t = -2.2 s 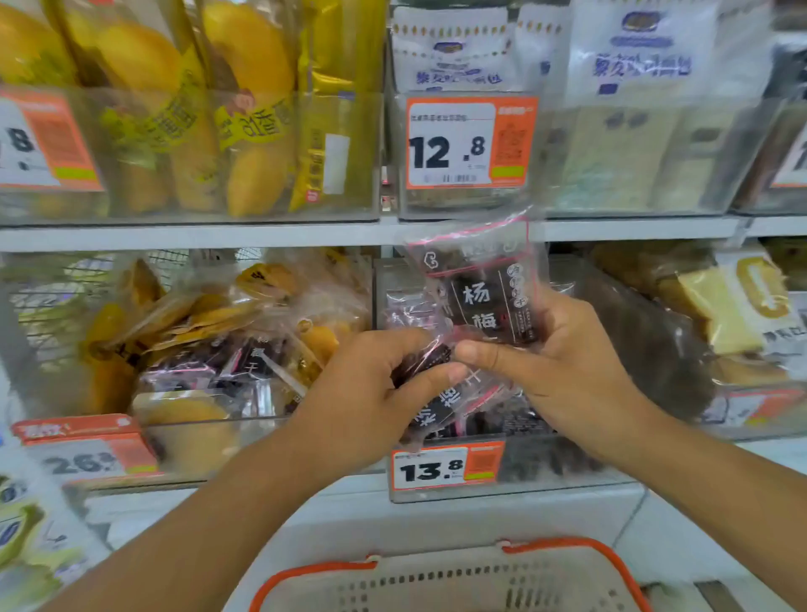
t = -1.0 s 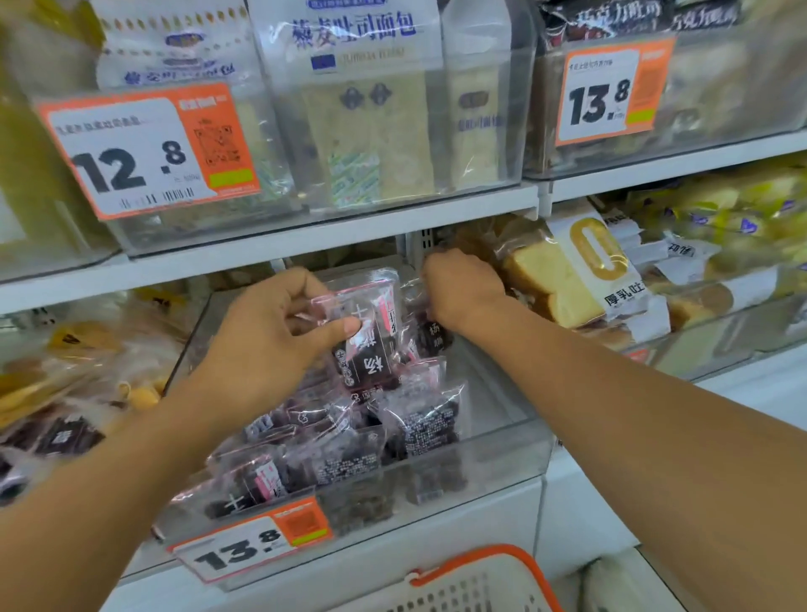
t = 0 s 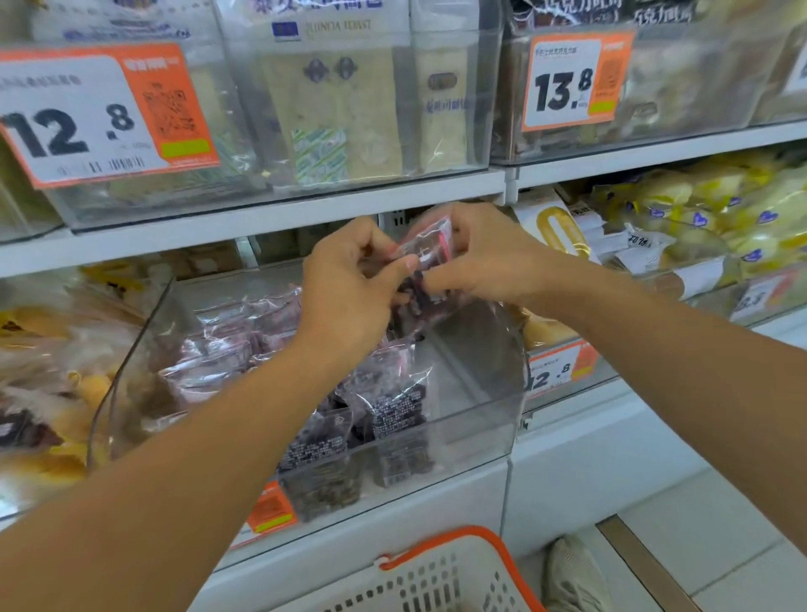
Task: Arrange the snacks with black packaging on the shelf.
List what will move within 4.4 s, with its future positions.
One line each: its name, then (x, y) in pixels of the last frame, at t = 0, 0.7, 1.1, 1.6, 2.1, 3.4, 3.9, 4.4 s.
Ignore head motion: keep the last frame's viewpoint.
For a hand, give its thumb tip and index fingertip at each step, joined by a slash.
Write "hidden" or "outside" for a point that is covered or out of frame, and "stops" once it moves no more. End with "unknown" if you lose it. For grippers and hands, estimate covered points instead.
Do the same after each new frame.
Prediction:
black dried bayberry packet: (420, 278) (416, 332) (400, 323) (402, 324) (398, 324) hidden hidden hidden
left hand: (412, 258)/(396, 261) (415, 355)/(380, 297) (416, 353)/(381, 298) (418, 353)/(381, 297) (418, 350)/(382, 298) outside outside outside
right hand: (431, 292)/(417, 261) (412, 340)/(401, 313) (419, 316)/(381, 264) (416, 298)/(387, 275) (420, 313)/(388, 308) outside/(5, 420) outside (16, 442)/outside

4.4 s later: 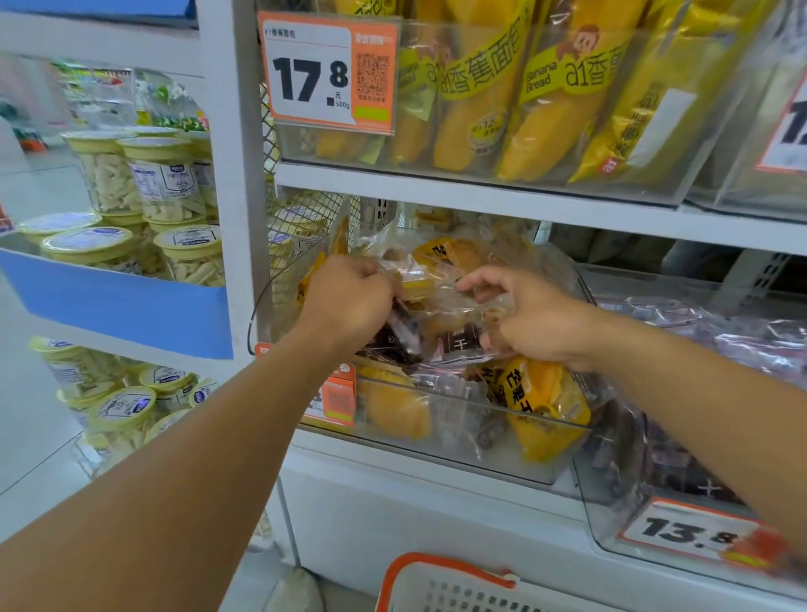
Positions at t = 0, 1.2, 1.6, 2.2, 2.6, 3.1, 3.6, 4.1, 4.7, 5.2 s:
black dried bayberry packet: (393, 331) (423, 283) (766, 359) outside (787, 361) outside outside outside outside outside
black dried bayberry packet: (456, 333) (511, 320) outside outside outside outside outside outside outside hidden
left hand: (385, 283)/(391, 302) (445, 276)/(450, 275) (792, 296)/(765, 321) outside (789, 304)/(775, 322) outside (803, 314)/(800, 331) outside outside outside
right hand: (487, 348)/(453, 297) (544, 300)/(525, 320) outside outside outside outside outside outside outside outside

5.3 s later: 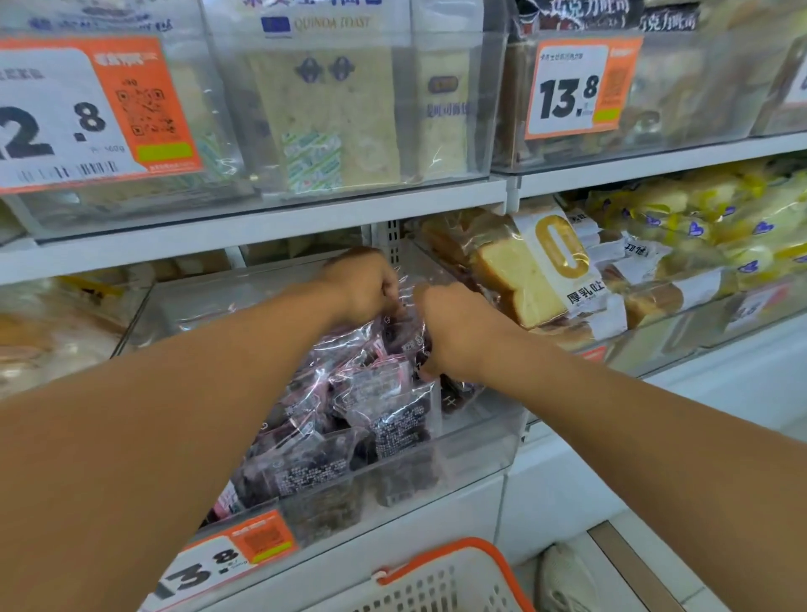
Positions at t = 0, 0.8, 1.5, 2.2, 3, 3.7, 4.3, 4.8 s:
black dried bayberry packet: (435, 360) (416, 333) (406, 326) hidden hidden hidden hidden hidden
left hand: (401, 310)/(391, 313) (388, 294)/(385, 306) (410, 342)/(389, 321) (214, 415)/(244, 387) outside outside outside outside
right hand: (428, 355)/(419, 318) (423, 359)/(406, 298) (425, 370)/(402, 291) (373, 311)/(365, 297) (8, 526)/(22, 483) outside outside outside

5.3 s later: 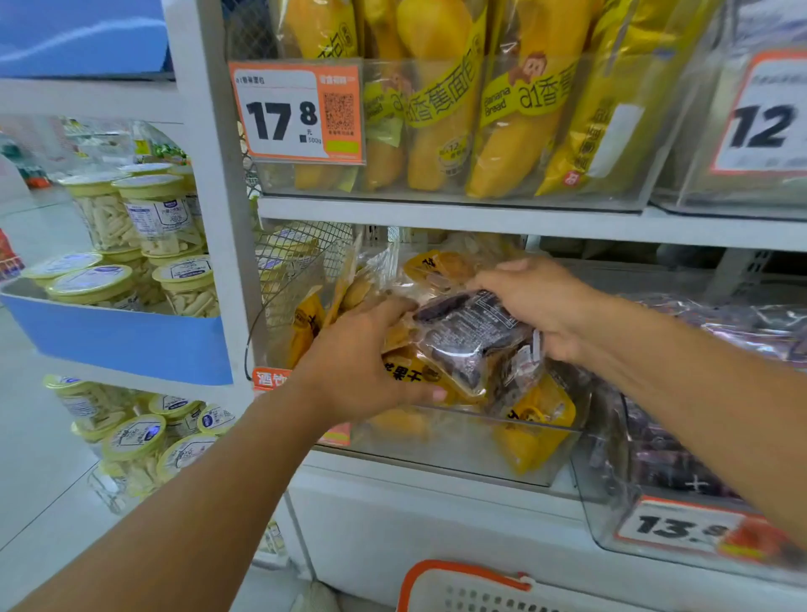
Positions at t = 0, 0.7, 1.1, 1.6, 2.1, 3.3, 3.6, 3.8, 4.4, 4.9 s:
black dried bayberry packet: (464, 331) (473, 316) (441, 328) (424, 331) (442, 299) outside outside outside outside outside
black dried bayberry packet: (517, 368) (491, 356) (467, 365) (451, 383) (484, 379) outside outside outside outside outside
left hand: (449, 396)/(423, 301) (450, 365)/(443, 322) (423, 286)/(431, 293) (444, 340)/(440, 320) (417, 298)/(413, 270) outside outside outside outside outside
right hand: (456, 284)/(467, 285) (516, 262)/(522, 272) (481, 285)/(481, 294) (425, 349)/(430, 344) (474, 369)/(481, 376) outside outside outside outside outside

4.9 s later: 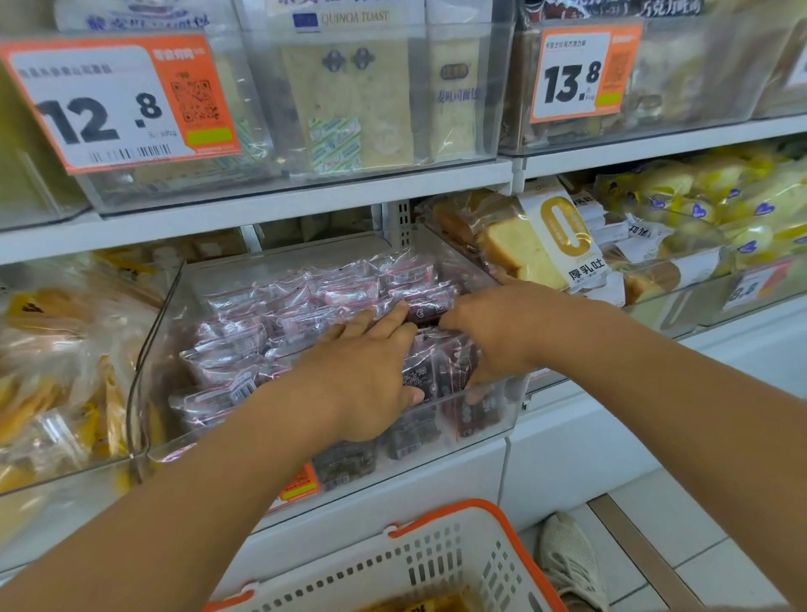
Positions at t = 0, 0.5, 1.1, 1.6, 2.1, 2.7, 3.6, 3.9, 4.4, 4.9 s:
clear bin of black packets: (328, 372) (328, 372) (328, 372) (328, 372) (328, 372) (328, 372) (328, 372) (328, 372) (353, 351) (347, 339)
left hand: (422, 386)/(415, 311) (416, 386)/(417, 316) (411, 393)/(430, 334) (270, 425)/(256, 332) (246, 415)/(242, 385) (213, 509)/(205, 470) (277, 417)/(264, 434) (275, 421)/(268, 399) (239, 428)/(233, 401) (220, 472)/(229, 425)
right hand: (463, 398)/(451, 343) (435, 390)/(410, 328) (429, 364)/(409, 309) (287, 453)/(292, 343) (273, 420)/(265, 369) (279, 421)/(296, 403) (303, 371)/(306, 371) (299, 355)/(317, 350) (342, 388)/(354, 392) (328, 399)/(354, 397)

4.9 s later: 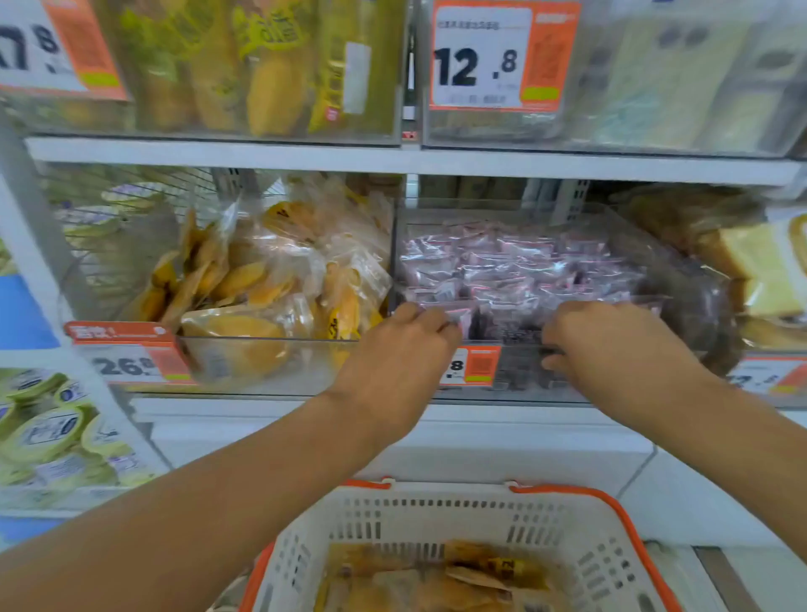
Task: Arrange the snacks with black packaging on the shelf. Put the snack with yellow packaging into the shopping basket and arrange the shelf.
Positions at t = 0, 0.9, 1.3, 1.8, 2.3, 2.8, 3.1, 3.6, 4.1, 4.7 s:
clear bin of black packets: (536, 303) (514, 302) stops
clear bin of yellow packets: (246, 290) (295, 302) (279, 303) (268, 293) (268, 293) (267, 305) (252, 303) (225, 331) (217, 338) (160, 375)
white shopping basket with orange handles: (454, 562) (454, 562) (454, 562) outside outside (321, 561) stops
bunch of yellow dried mango packets: hidden hidden hidden hidden hidden (44, 284) (44, 284) (44, 284) (44, 284) (57, 260)
bunch of yellow dried mango packets: hidden hidden hidden (382, 294) (382, 294) (382, 294) (382, 294) (382, 294) (382, 294) (379, 342)
left hand: (437, 376)/(452, 341) (196, 326)/(204, 337) (197, 340)/(200, 336) (238, 576)/(218, 522) outside/(127, 565) (210, 365)/(213, 334) (194, 337)/(183, 347) (204, 405)/(189, 413) (190, 346)/(126, 321) (77, 246)/(90, 253)
right hand: (536, 346)/(562, 351) (287, 357)/(309, 364) (282, 356)/(303, 360) (545, 548)/(592, 511) (510, 562)/(509, 565) (271, 400)/(266, 331) (259, 328)/(276, 342) (242, 350)/(278, 350) (313, 320)/(360, 246) (329, 285)/(337, 295)

